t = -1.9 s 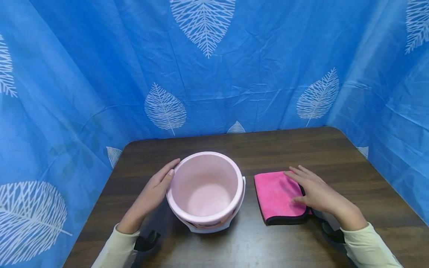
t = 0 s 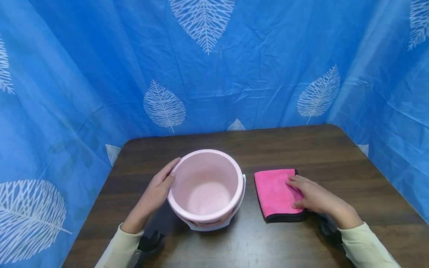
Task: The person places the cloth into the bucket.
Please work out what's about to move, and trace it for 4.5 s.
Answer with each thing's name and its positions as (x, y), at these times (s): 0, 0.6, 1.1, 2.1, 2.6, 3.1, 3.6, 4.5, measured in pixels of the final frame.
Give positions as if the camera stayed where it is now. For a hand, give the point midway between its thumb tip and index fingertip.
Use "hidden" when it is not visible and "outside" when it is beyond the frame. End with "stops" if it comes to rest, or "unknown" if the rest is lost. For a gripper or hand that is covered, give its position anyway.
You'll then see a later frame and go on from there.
pink cloth with black trim: (281, 195) (281, 195) (282, 195) (280, 188) (278, 181) (277, 172) (274, 167) (266, 160)
right hand: (291, 197) (291, 196) (290, 198) (291, 187) (291, 181) (292, 173) (290, 166) (285, 158)

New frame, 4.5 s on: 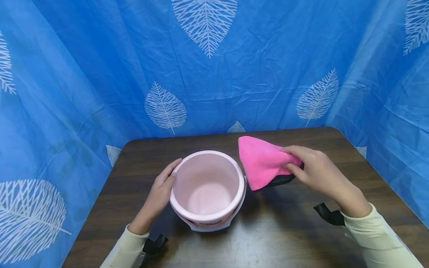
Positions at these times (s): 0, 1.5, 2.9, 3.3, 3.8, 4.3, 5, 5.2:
pink cloth with black trim: (267, 162) (249, 161) (236, 165) (235, 166) (233, 167) (231, 168) (228, 170) (228, 170)
right hand: (285, 161) (267, 156) (252, 157) (252, 158) (250, 159) (249, 160) (245, 160) (245, 161)

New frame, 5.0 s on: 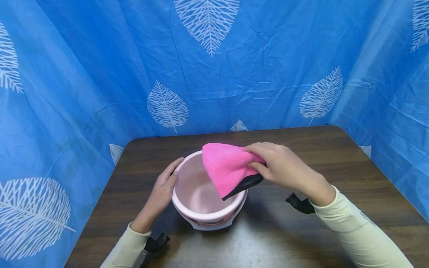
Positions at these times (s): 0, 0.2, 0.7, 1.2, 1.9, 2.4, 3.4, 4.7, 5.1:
pink cloth with black trim: (231, 169) (231, 169) (229, 170) (228, 171) (225, 172) (223, 174) (218, 179) (213, 181) (212, 181)
right hand: (247, 159) (247, 160) (246, 161) (244, 162) (241, 163) (239, 163) (231, 167) (222, 172) (221, 174)

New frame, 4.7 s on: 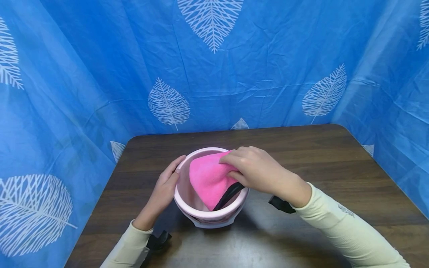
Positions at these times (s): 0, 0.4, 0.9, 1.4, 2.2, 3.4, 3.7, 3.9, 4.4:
pink cloth with black trim: (216, 179) (215, 180) (215, 182) (215, 183) (213, 186) (216, 190) (217, 191) (219, 194) (221, 193)
right hand: (225, 171) (224, 172) (222, 174) (219, 176) (214, 180) (214, 186) stops

